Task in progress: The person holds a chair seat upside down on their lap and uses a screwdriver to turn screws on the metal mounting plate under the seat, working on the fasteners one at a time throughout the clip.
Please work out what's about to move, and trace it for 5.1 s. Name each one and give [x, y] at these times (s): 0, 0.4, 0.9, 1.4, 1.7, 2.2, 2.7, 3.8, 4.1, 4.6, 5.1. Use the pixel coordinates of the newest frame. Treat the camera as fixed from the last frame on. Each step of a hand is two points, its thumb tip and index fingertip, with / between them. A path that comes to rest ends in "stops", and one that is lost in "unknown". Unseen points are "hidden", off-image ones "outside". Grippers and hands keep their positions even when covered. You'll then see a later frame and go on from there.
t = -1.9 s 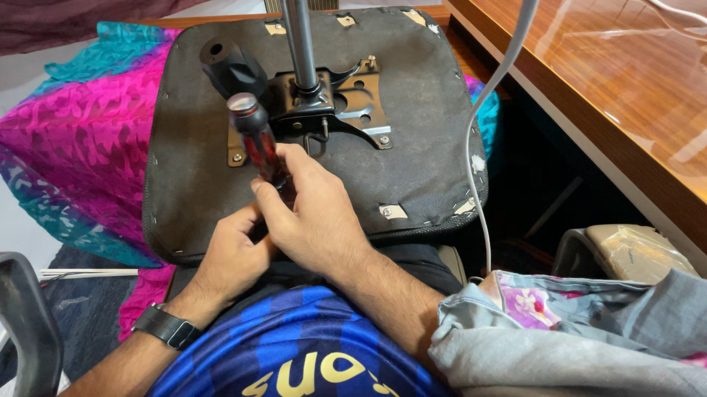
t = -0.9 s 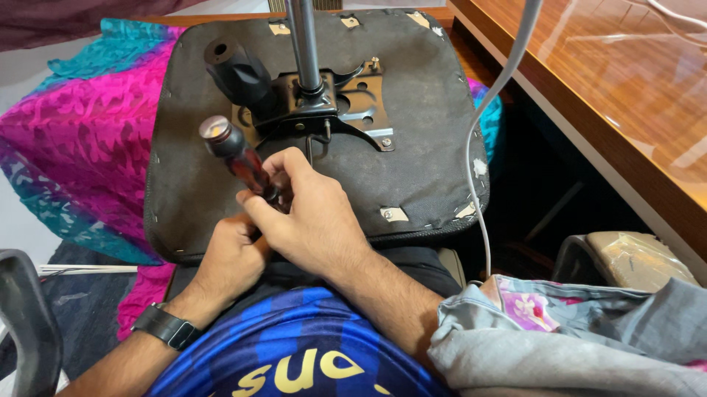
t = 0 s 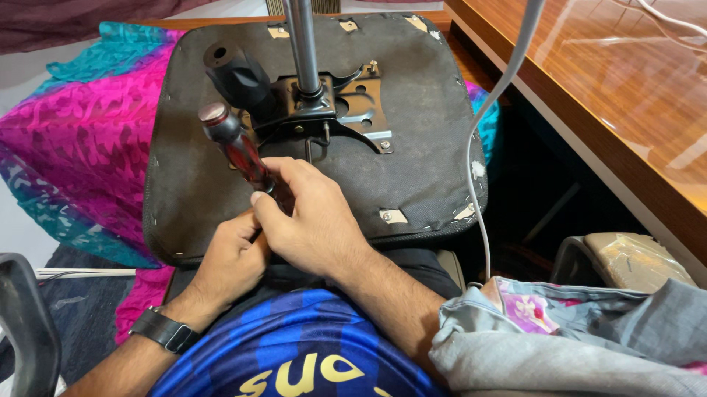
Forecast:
red and black screwdriver: [243, 154] [242, 169] [264, 156] [269, 151] [275, 159] [275, 158] [274, 164] [265, 170] [270, 159] [264, 172] [265, 153]
left hand: [278, 227]/[291, 223] [281, 233]/[286, 228] [285, 230]/[287, 212] [285, 230]/[289, 208] [285, 235]/[292, 222] [286, 234]/[295, 217] [286, 234]/[295, 215] [284, 229]/[287, 212] [279, 233]/[290, 217] [284, 235]/[289, 221] [291, 224]/[294, 209]
right hand: [256, 198]/[258, 166] [245, 204]/[272, 189] [260, 194]/[287, 178] [260, 185]/[277, 174] [267, 190]/[266, 172] [261, 188]/[267, 168] [256, 190]/[270, 170] [249, 195]/[283, 180] [263, 191]/[261, 167] [240, 191]/[269, 175] [252, 183]/[263, 158]

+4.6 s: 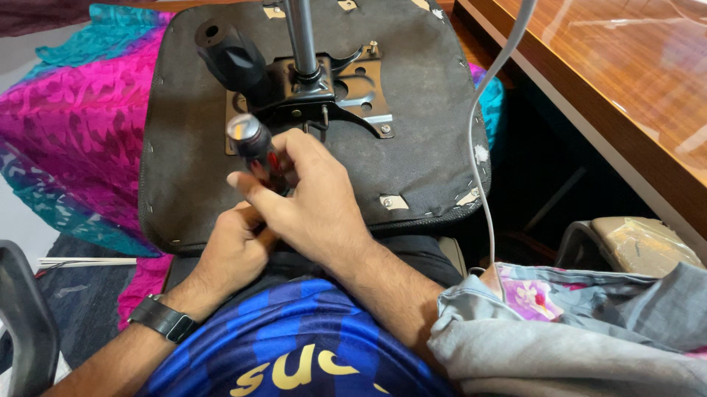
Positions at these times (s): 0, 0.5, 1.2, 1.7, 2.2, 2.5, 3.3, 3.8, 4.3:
red and black screwdriver: [261, 161] [261, 141] [262, 140] [264, 139] [264, 137] [266, 139] [261, 138] [258, 142] [264, 129]
left hand: [283, 226]/[289, 212] [290, 215]/[293, 200] [286, 210]/[290, 191] [283, 205]/[292, 197] [281, 204]/[292, 186] [287, 203]/[287, 189] [289, 210]/[290, 189] [287, 211]/[288, 202] [287, 209]/[296, 199]
right hand: [235, 181]/[266, 164] [248, 172]/[259, 146] [255, 174]/[262, 155] [259, 173]/[263, 155] [257, 172]/[268, 152] [259, 175]/[270, 155] [258, 175]/[269, 157] [253, 177]/[259, 148] [261, 171]/[269, 127]

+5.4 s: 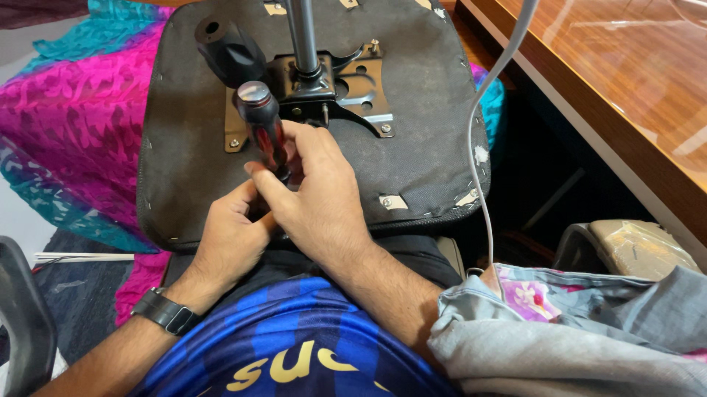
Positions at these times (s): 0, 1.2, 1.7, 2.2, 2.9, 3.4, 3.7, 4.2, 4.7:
red and black screwdriver: [267, 136] [276, 131] [274, 121] [266, 122] [266, 125] [265, 124] [269, 122] [274, 120] [270, 127]
left hand: [288, 209]/[288, 192] [285, 207]/[296, 195] [286, 207]/[299, 193] [286, 207]/[295, 192] [285, 207]/[289, 195] [283, 207]/[288, 195] [284, 208]/[295, 195] [288, 209]/[292, 202] [288, 215]/[300, 200]
right hand: [254, 169]/[272, 133] [261, 166]/[270, 145] [269, 163]/[273, 120] [263, 165]/[267, 122] [256, 166]/[272, 107] [261, 166]/[267, 123] [261, 165]/[268, 121] [274, 164]/[273, 115] [264, 169]/[267, 138]

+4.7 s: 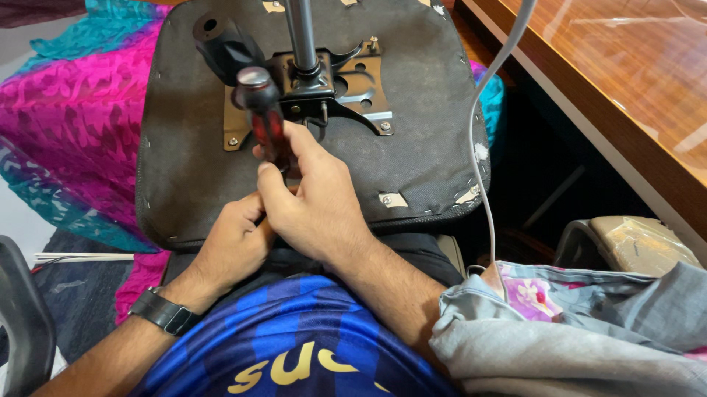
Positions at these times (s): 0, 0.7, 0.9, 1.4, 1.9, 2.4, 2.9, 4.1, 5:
red and black screwdriver: [267, 125] [249, 121] [258, 133] [257, 136] [257, 143] [248, 142] [246, 142] [249, 146] [255, 154]
left hand: [287, 214]/[299, 199] [290, 213]/[293, 189] [284, 208]/[290, 194] [285, 212]/[288, 199] [284, 214]/[284, 198] [283, 214]/[284, 195] [281, 212]/[281, 194] [282, 215]/[288, 200] [282, 214]/[281, 197]
right hand: [262, 167]/[265, 136] [255, 168]/[267, 135] [253, 172]/[270, 153] [254, 176]/[261, 151] [251, 177]/[267, 157] [251, 184]/[267, 158] [252, 182]/[265, 153] [246, 180]/[258, 157] [244, 182]/[266, 165]

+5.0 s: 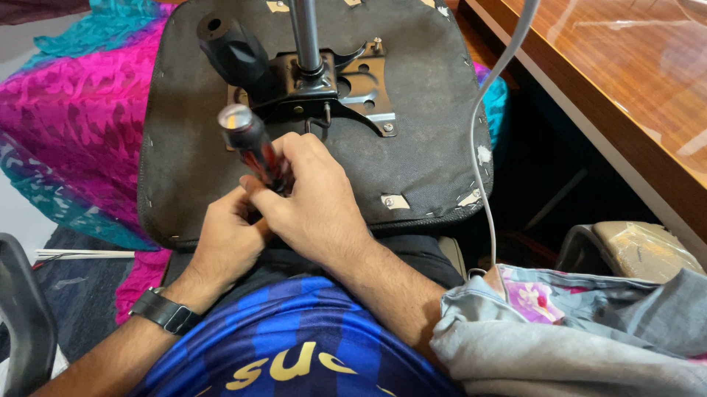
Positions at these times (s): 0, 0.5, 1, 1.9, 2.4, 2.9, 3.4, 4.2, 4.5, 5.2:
red and black screwdriver: [257, 153] [239, 143] [239, 133] [259, 145] [262, 148] [259, 139] [255, 136] [253, 136] [255, 137] [268, 134]
left hand: [284, 213]/[283, 196] [282, 207]/[277, 188] [279, 203]/[287, 196] [284, 209]/[283, 200] [281, 207]/[282, 195] [275, 207]/[285, 203] [280, 201]/[285, 189] stops
right hand: [247, 181]/[268, 165] [249, 183]/[262, 150] [253, 175]/[261, 135] [250, 176]/[262, 155] [247, 173]/[270, 162] [252, 176]/[271, 157] [254, 174]/[260, 150] [254, 174]/[258, 153] [255, 172]/[259, 154] [256, 166]/[272, 160]

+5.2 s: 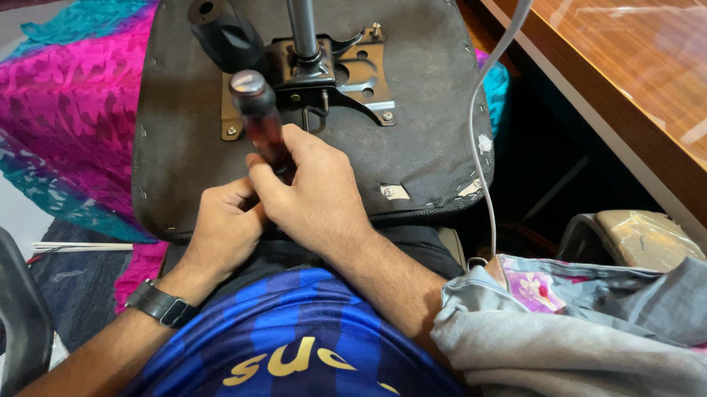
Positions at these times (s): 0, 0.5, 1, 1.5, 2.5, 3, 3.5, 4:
red and black screwdriver: [264, 127] [263, 139] [270, 149] [246, 137] [256, 110] [253, 121] [252, 129] [261, 115]
right hand: [251, 160]/[268, 154] [247, 163]/[264, 163] [250, 164]/[263, 165] [237, 173]/[256, 163] [259, 152]/[264, 102] [256, 162]/[262, 130] [245, 165]/[266, 137] [256, 158]/[261, 125]

